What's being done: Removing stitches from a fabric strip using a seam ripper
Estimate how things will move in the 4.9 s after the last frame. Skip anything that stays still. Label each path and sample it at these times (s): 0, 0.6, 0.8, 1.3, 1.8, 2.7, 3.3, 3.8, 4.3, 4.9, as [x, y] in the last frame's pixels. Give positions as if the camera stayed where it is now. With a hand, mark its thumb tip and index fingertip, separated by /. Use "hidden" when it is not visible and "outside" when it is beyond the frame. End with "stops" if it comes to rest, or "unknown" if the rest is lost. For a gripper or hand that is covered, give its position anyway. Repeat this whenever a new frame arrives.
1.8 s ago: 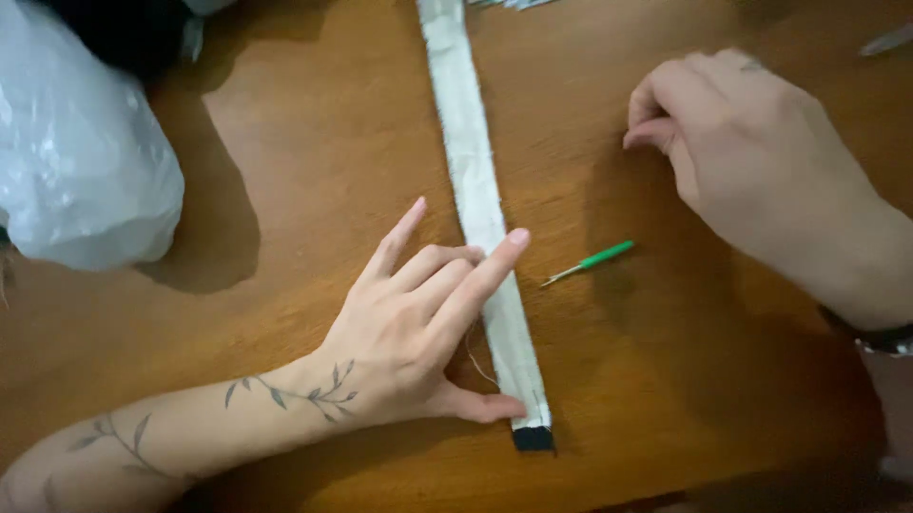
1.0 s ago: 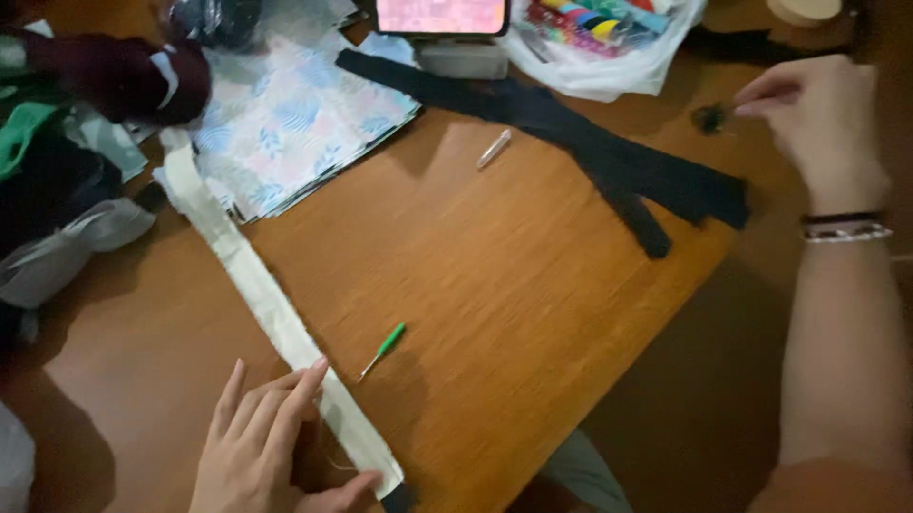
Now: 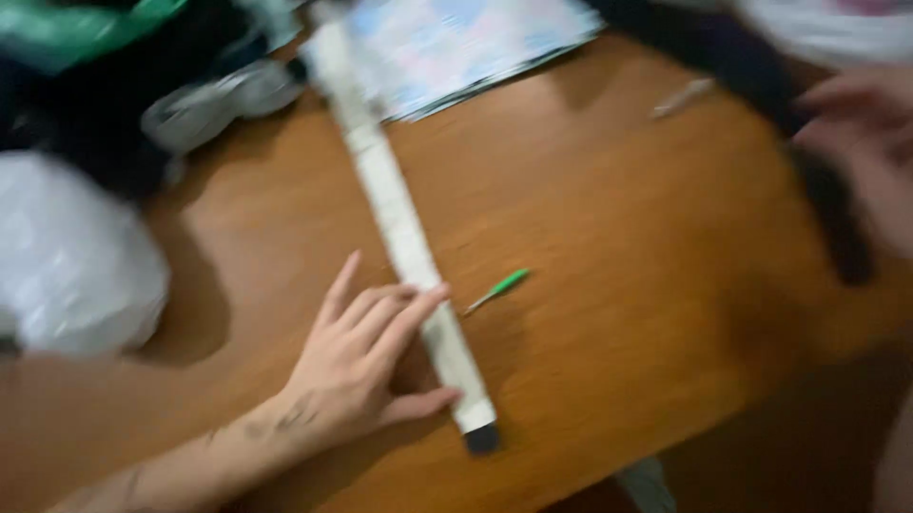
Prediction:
cream fabric strip with black zipper: [402, 235] [351, 242] [349, 244] [336, 233] [340, 230] [340, 229] [342, 231] stops
green-handled seam ripper: [498, 289] [470, 289] [462, 318] [465, 297] [488, 275] [474, 285] [480, 275] [480, 278] [485, 277] [477, 277]
left hand: [462, 391]/[442, 290] [411, 402]/[433, 375] [405, 411]/[412, 379] [421, 425]/[430, 319] [415, 403]/[424, 319] [415, 403]/[426, 319] [418, 409]/[430, 319] stops
right hand: [801, 130]/[806, 104] [477, 292]/[478, 286] [475, 333]/[444, 305] [471, 310]/[449, 301] [485, 289]/[461, 292] [481, 278]/[466, 298] [487, 268]/[461, 297] [486, 275]/[461, 300] [492, 273]/[465, 298] [488, 266]/[459, 295]

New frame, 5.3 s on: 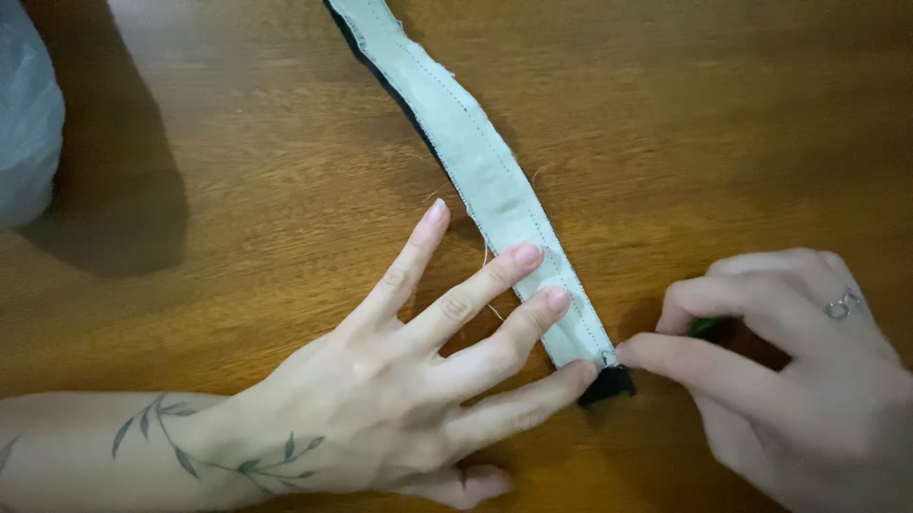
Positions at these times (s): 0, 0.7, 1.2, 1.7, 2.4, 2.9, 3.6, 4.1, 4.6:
cream fabric strip with black zipper: [479, 165] [484, 170] [488, 174] [488, 178] [489, 180] [491, 181] stops
right hand: [691, 320]/[623, 349] [715, 308]/[631, 330] [693, 310]/[630, 335] [664, 320]/[631, 344] [714, 308]/[634, 330] [696, 316]/[627, 335] [659, 318]/[630, 353] [691, 299]/[629, 330] [689, 304]/[627, 331]

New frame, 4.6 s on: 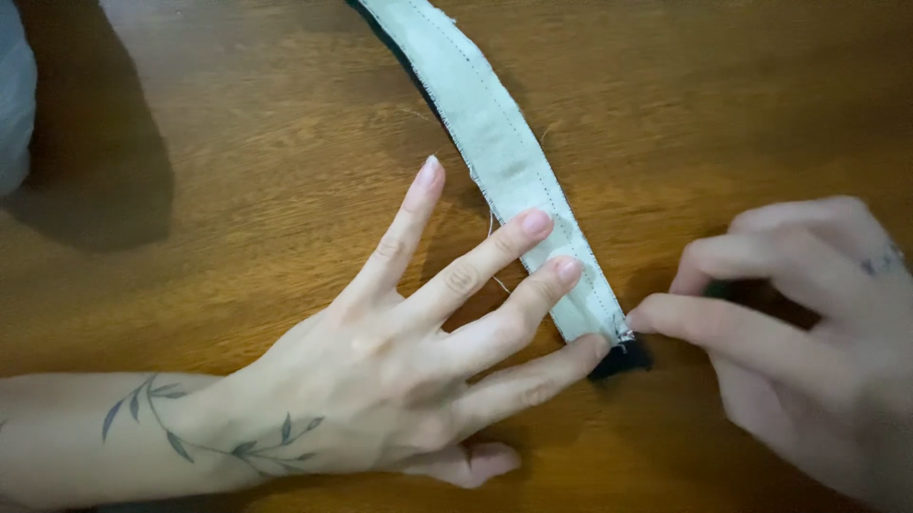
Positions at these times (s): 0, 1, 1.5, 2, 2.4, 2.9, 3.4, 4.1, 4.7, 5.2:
cream fabric strip with black zipper: [498, 145] [501, 147] [513, 152] [509, 173] [502, 234] [492, 174] [485, 161] [481, 170] [484, 176] [487, 178]
green-handled seam ripper: [702, 296] hidden hidden hidden [850, 385] [763, 436] [737, 400] [803, 438] [773, 417] [763, 399]
left hand: [519, 458]/[609, 348] [514, 460]/[600, 353] [516, 471]/[603, 362] [525, 488]/[607, 376] [658, 458]/[605, 456] [668, 433]/[577, 424] [658, 411]/[585, 414] [642, 403]/[559, 403] [646, 409]/[570, 411] [648, 404]/[561, 409]
right hand: [708, 273]/[640, 303] [774, 281]/[705, 260] [634, 285]/[633, 316] [678, 343]/[679, 379] [783, 350]/[730, 328] [768, 379]/[750, 383] [773, 354]/[732, 366] [752, 397]/[718, 371] [740, 392]/[705, 375] [759, 375]/[731, 356]

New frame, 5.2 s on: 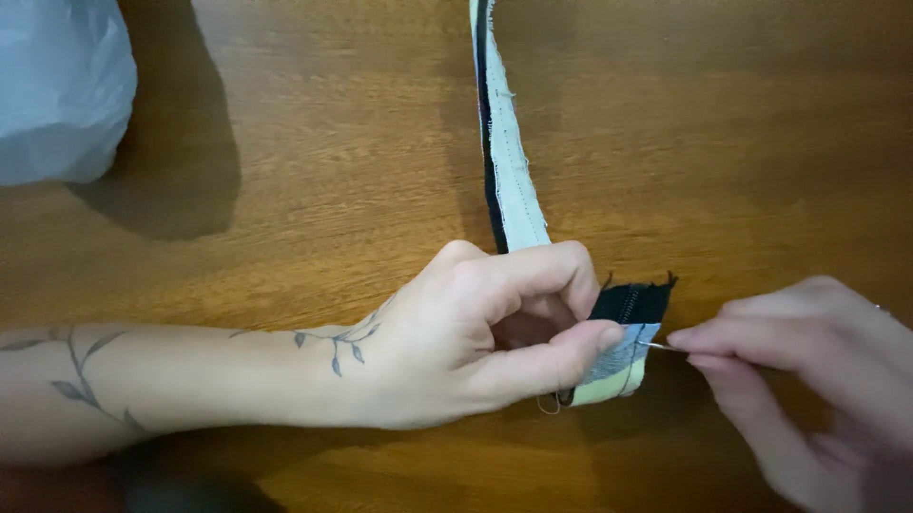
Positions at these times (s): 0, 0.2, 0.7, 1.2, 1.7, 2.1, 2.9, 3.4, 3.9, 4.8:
cream fabric strip with black zipper: [509, 182] [510, 184] [509, 175] [503, 169] [509, 166] [522, 163] [530, 132] [538, 139] [540, 147] [540, 151]
green-handled seam ripper: [699, 355] [702, 365] [736, 291] [765, 229] [790, 229] stops
left hand: [612, 340]/[552, 345] [613, 347]/[554, 346] [606, 340]/[550, 334] [603, 332]/[541, 330] [608, 359]/[562, 343] [606, 366]/[565, 352] [593, 346]/[546, 335] [611, 349]/[562, 345] [617, 351]/[565, 351] [617, 347]/[559, 344]
right hand: [704, 350]/[684, 335] [695, 364]/[665, 352] [871, 366]/[812, 389] [778, 221]/[766, 205] [716, 362]/[708, 379] [703, 357]/[680, 380] [865, 321]/[859, 322] [675, 374]/[668, 332] [657, 355]/[675, 326] [693, 346]/[702, 322]

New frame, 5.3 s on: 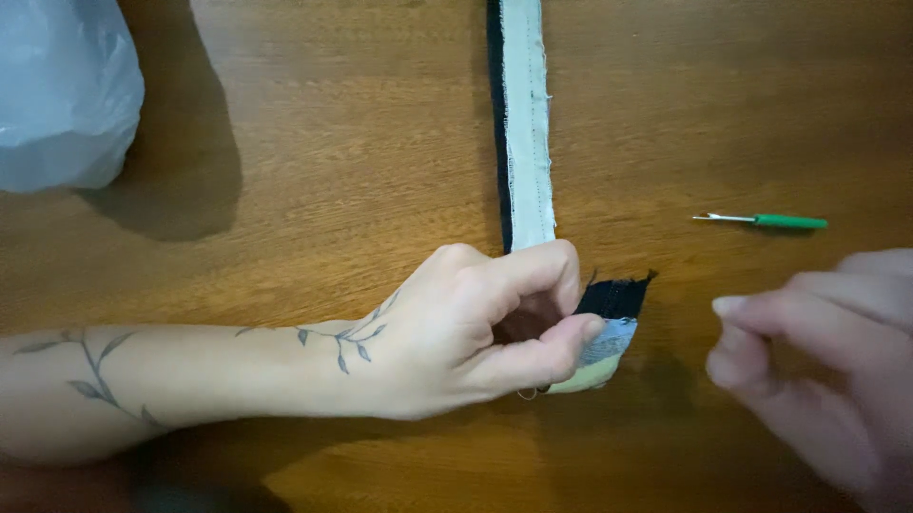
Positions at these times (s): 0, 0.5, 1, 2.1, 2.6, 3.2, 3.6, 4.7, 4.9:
cream fabric strip with black zipper: [526, 157] [527, 160] [530, 173] [530, 177] [531, 178] [543, 219] [551, 222] [555, 184] [548, 180]
left hand: [593, 334]/[541, 333] [593, 334]/[544, 332] [596, 355]/[570, 342] [591, 346]/[564, 335] [590, 349]/[562, 336] [573, 503]/[556, 476] [534, 495]/[482, 465] [614, 431]/[546, 415] [614, 446]/[544, 417]
right hand: [724, 326]/[726, 303] [752, 319]/[738, 297] [683, 321]/[662, 350] [640, 346]/[637, 325] [669, 312]/[652, 330] [713, 302]/[705, 318] [649, 357]/[645, 353] [740, 257]/[730, 237] [783, 233]/[793, 194]

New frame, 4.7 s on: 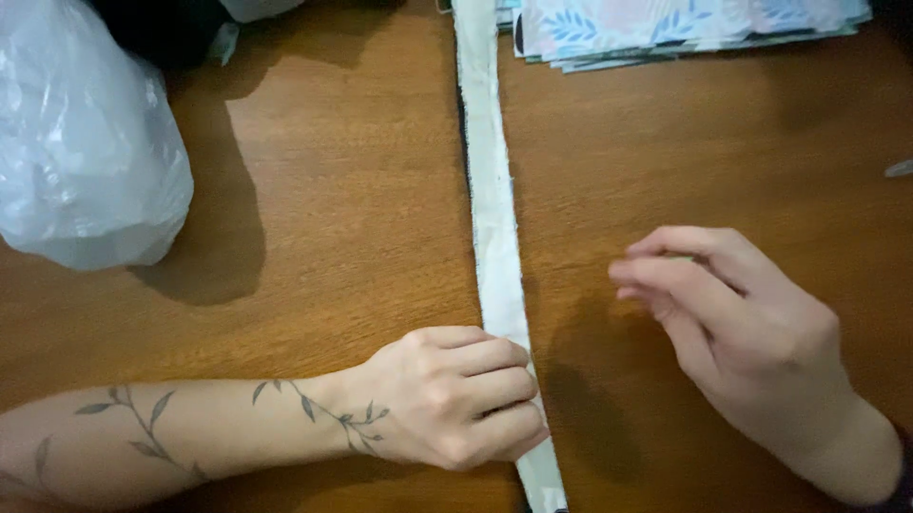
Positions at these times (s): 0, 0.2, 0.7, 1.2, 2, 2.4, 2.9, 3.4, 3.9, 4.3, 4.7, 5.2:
cream fabric strip with black zipper: [495, 235] [490, 233] [571, 297] [548, 296] [525, 312] [533, 346] [532, 349] [494, 380] [508, 384] [518, 400] [528, 402] [507, 436]
left hand: [553, 418]/[504, 414] [555, 431]/[503, 417] [544, 381]/[560, 332] [553, 421]/[554, 348] [528, 354]/[553, 341] [558, 418]/[562, 294] [548, 452]/[551, 264] [515, 325]/[555, 297] [537, 350]/[549, 304] [545, 376]/[556, 290] [543, 433]/[548, 255] [510, 456]/[624, 356]
right hand: [639, 281]/[628, 266] [670, 262]/[668, 233] [719, 285]/[680, 311] [635, 273]/[642, 222] [658, 255]/[631, 254] [693, 233]/[700, 223] [702, 320]/[673, 347] [658, 257]/[671, 228] [700, 318]/[677, 334] [642, 272]/[666, 224] [675, 299]/[669, 313] [791, 184]/[767, 214]

